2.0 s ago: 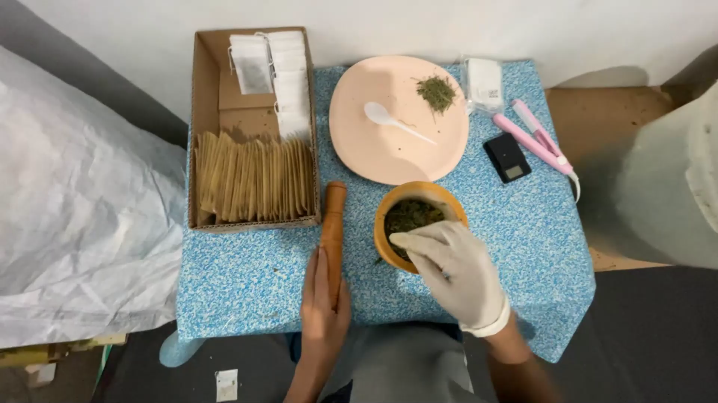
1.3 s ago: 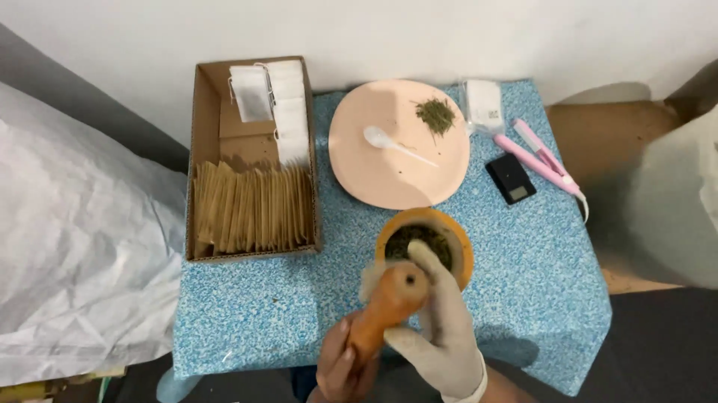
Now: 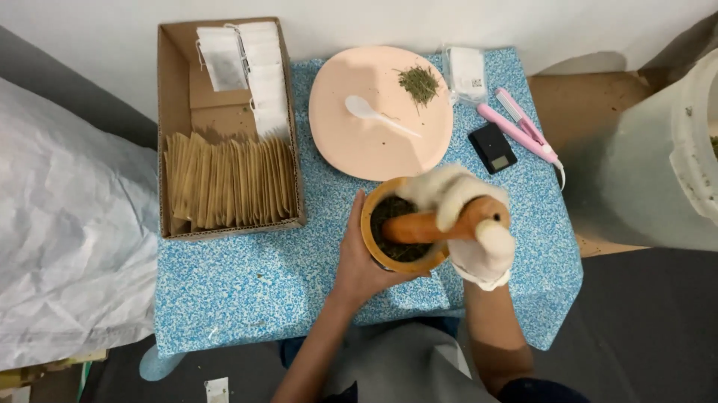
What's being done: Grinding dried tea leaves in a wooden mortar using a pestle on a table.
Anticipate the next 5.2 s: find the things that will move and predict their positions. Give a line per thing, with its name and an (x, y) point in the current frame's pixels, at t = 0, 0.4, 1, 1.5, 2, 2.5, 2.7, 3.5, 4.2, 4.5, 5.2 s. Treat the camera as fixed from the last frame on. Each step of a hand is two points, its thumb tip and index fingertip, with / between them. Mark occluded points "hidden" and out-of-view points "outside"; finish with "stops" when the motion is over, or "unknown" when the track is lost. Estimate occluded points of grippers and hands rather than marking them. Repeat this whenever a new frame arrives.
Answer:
wooden pestle: (443, 224) (415, 207) (422, 199) (410, 193) (418, 215) (411, 213) (409, 207) (432, 189) (431, 178) (429, 163) (426, 220)
wooden mortar with tea leaves: (407, 225) (399, 223) (393, 209) stops
left hand: (425, 277)/(355, 188) (412, 274)/(374, 176) (389, 266)/(367, 165) (386, 268)/(366, 163) (386, 266)/(369, 162) (385, 266)/(367, 163) (385, 265)/(368, 162) (381, 261)/(364, 161) (383, 257)/(370, 164) (380, 255)/(372, 162) (384, 260)/(366, 161)
right hand: (489, 221)/(438, 220) (410, 193)/(412, 207) (420, 208)/(440, 235) (414, 203)/(425, 226) (435, 228)/(441, 255) (423, 230)/(437, 255) (419, 219)/(430, 241) (437, 194)/(441, 223) (432, 161)/(445, 198) (447, 121)/(453, 171) (456, 215)/(460, 212)

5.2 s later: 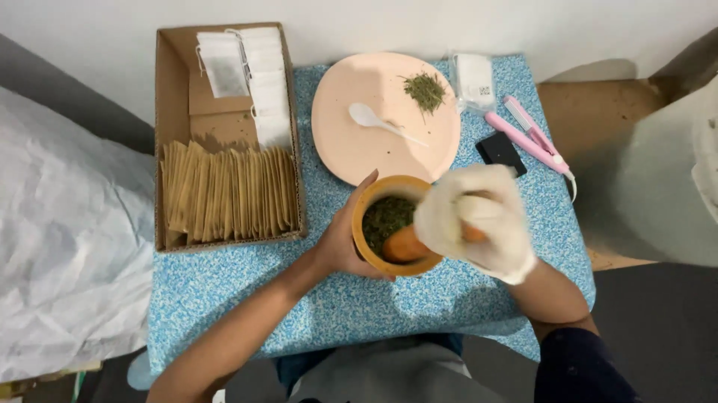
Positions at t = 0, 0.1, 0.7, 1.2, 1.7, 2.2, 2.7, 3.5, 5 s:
wooden pestle: (435, 234) (449, 234) (416, 231) (431, 213) (446, 211) (443, 221) (439, 224) (442, 229) (451, 219)
right hand: (467, 230)/(472, 226) (434, 224)/(451, 255) (429, 222)/(435, 252) (434, 209)/(437, 248) (447, 208)/(449, 250) (442, 201)/(448, 249) (487, 191)/(491, 246) (447, 215)/(474, 207) (461, 191)/(464, 246)

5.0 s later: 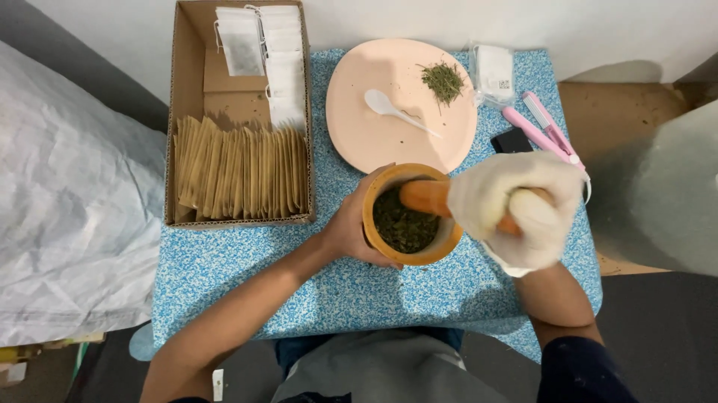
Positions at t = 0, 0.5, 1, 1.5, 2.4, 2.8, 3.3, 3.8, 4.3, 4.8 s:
wooden pestle: (469, 204) (471, 206) (466, 214) (457, 205) (469, 212) (461, 208) (452, 207) (436, 212) stops
right hand: (482, 175)/(481, 232) (476, 174)/(471, 215) (481, 170)/(476, 209) (449, 188)/(447, 221) (457, 211)/(454, 248) (442, 186)/(446, 232) (456, 184)/(455, 222) (458, 177)/(449, 229) (453, 169)/(442, 225) (447, 188)/(440, 230)

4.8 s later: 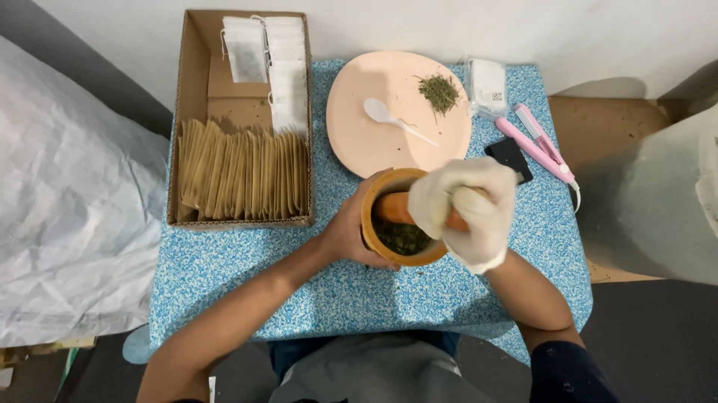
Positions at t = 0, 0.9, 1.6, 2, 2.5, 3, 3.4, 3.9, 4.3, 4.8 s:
wooden pestle: (426, 209) (442, 204) (446, 214) (437, 227) (439, 220) (447, 213) (452, 216) (442, 220) (434, 220) (430, 209)
right hand: (440, 190)/(434, 230) (439, 190)/(440, 236) (441, 196)/(435, 238) (429, 223)/(419, 265) (434, 207)/(430, 252) (441, 198)/(438, 248) (452, 184)/(444, 233) (442, 192)/(443, 238) (445, 186)/(441, 236) (443, 184)/(440, 231)

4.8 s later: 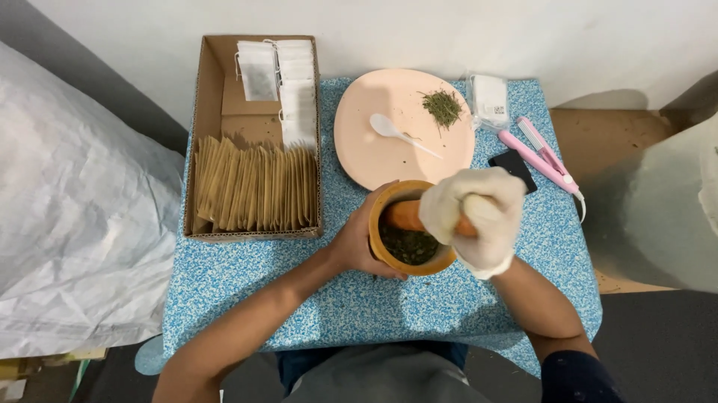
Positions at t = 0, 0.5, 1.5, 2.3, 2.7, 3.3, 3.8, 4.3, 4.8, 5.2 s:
wooden pestle: (438, 217) (457, 221) (464, 220) (459, 235) (439, 226) (453, 220) (434, 219) (443, 220) (441, 223) (456, 218)
right hand: (449, 193)/(447, 238) (452, 206)/(449, 248) (462, 194)/(458, 227) (465, 195)/(465, 245) (441, 205)/(440, 237) (476, 186)/(461, 227) (468, 191)/(478, 229) (436, 203)/(434, 234) (448, 207)/(442, 223) (453, 208)/(451, 232)

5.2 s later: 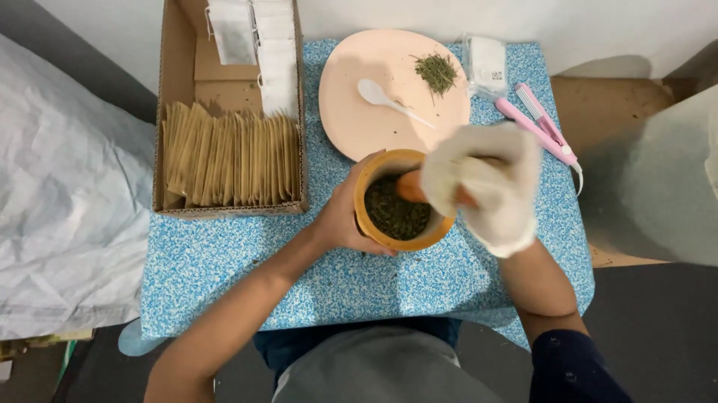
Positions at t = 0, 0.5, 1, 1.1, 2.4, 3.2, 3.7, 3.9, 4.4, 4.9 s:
wooden pestle: (447, 186) (431, 191) (416, 200) (423, 204) (421, 200) (421, 195) (409, 197) (402, 213) (416, 208) (412, 207)
wooden mortar with tea leaves: (404, 199) (402, 200) (390, 208) (390, 207) (387, 212) (389, 206) stops
left hand: (393, 254)/(381, 152) (394, 257)/(370, 150) (325, 214)/(379, 173) (323, 209)/(374, 175) (365, 269)/(363, 159) (372, 261)/(362, 152) stops
right hand: (443, 175)/(441, 202) (418, 185)/(421, 222) (419, 200)/(413, 234) (427, 203)/(410, 241) (433, 182)/(429, 231) (420, 183)/(416, 221) (418, 196)/(411, 231) (423, 207)/(414, 245) (444, 192)/(433, 237) (447, 206)/(426, 238)

